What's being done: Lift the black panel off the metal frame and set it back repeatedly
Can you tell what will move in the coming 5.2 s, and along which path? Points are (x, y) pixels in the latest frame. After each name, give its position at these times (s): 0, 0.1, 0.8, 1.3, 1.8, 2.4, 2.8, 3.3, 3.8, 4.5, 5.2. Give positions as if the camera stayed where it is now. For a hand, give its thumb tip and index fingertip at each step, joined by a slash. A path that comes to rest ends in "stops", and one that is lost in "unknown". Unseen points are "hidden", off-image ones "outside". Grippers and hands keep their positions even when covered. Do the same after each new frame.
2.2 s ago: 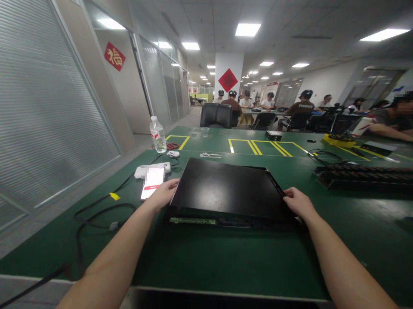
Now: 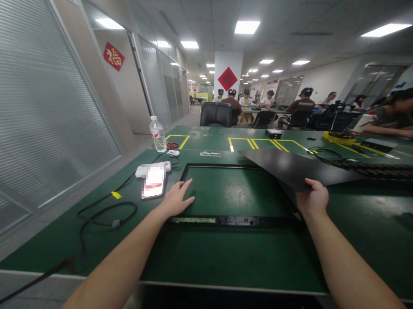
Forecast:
flat black panel: (298, 168) (307, 170) (308, 174) (307, 173) (293, 166) (259, 170) (243, 175) (225, 180) (223, 181) (225, 182) (229, 185)
left hand: (193, 197)/(191, 180) (193, 198)/(191, 182) (194, 195)/(190, 181) (193, 195)/(189, 184) (189, 188)/(186, 177) (178, 174)/(184, 173) (180, 176)/(179, 176) (173, 175)/(175, 170) (172, 182)/(179, 168) (177, 182)/(184, 166) (183, 187)/(189, 171)
right hand: (304, 180)/(310, 179) (307, 179)/(315, 178) (308, 182)/(317, 184) (306, 182)/(314, 183) (308, 181)/(314, 177) (312, 183)/(305, 168) (299, 184)/(289, 174) (282, 189)/(278, 181) (283, 185)/(284, 176) (286, 184)/(286, 179) (285, 184)/(288, 182)

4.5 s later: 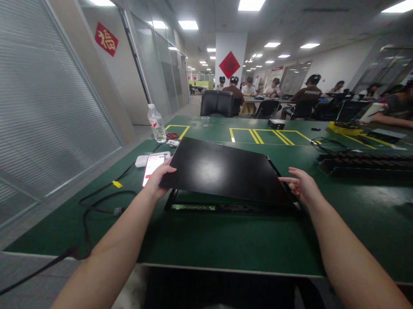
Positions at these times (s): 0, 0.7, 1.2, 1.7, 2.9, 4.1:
left hand: (176, 171)/(183, 155) (182, 176)/(189, 160) (183, 176)/(190, 162) (184, 177)/(190, 163) stops
right hand: (288, 173)/(288, 169) (287, 173)/(290, 171) (287, 174)/(289, 173) (286, 175)/(286, 175) (283, 179)/(282, 181) (283, 180)/(282, 182)

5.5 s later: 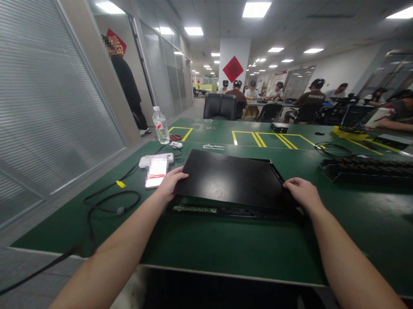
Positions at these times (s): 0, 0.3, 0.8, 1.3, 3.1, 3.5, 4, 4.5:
left hand: (188, 177)/(191, 167) (189, 175)/(189, 166) (190, 177)/(190, 168) (189, 180)/(190, 174) (191, 184)/(186, 182) (189, 184)/(186, 182) (188, 183)/(185, 181) (189, 182)/(186, 174)

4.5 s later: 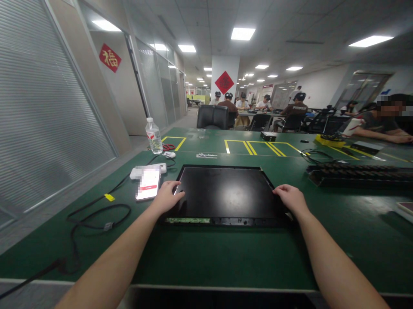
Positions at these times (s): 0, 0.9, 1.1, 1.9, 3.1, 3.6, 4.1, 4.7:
left hand: (183, 192)/(180, 185) (175, 193)/(173, 194) (173, 193)/(171, 195) (172, 192)/(172, 197) (176, 180)/(171, 179) (177, 182)/(173, 175) (180, 181)/(178, 178) (182, 180)/(182, 178)

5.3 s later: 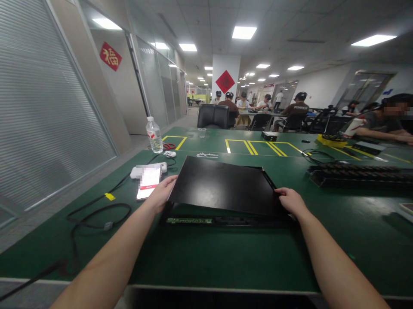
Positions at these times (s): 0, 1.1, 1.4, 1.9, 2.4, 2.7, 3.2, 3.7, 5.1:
flat black panel: (226, 186) (225, 184) (224, 180) (227, 176) (232, 174) (249, 172) (309, 171) stops
left hand: (183, 179)/(182, 178) (183, 181)/(182, 173) (183, 181)/(182, 170) (178, 177)/(178, 167) (174, 174)/(178, 170) (182, 175)/(183, 174) (189, 185)/(186, 187) (189, 189)/(189, 184) (193, 198)/(193, 195)
right hand: (282, 199)/(274, 192) (280, 197)/(274, 190) (277, 191)/(275, 187) (280, 184)/(280, 181) (295, 182)/(286, 174) (308, 182)/(303, 171) (315, 183)/(333, 177) (316, 183)/(339, 178) (304, 174)/(320, 172)

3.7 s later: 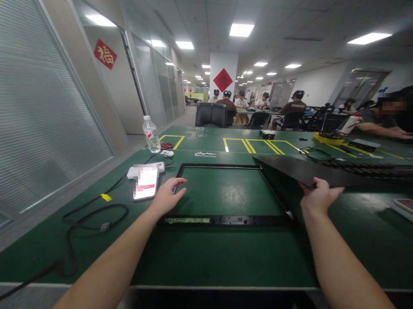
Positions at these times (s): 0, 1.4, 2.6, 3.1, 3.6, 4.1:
flat black panel: (311, 172) (309, 170) (257, 166) (229, 174) (219, 180) (216, 180)
left hand: (187, 189)/(187, 183) (191, 198)/(191, 194) (174, 176)/(179, 177) (173, 180)/(179, 171) (168, 177)/(171, 169) (169, 179)/(173, 170)
right hand: (313, 180)/(336, 176) (301, 172)/(317, 169) (309, 181)/(305, 170) (292, 182)/(278, 167) (272, 190)/(267, 184) (275, 189)/(274, 181)

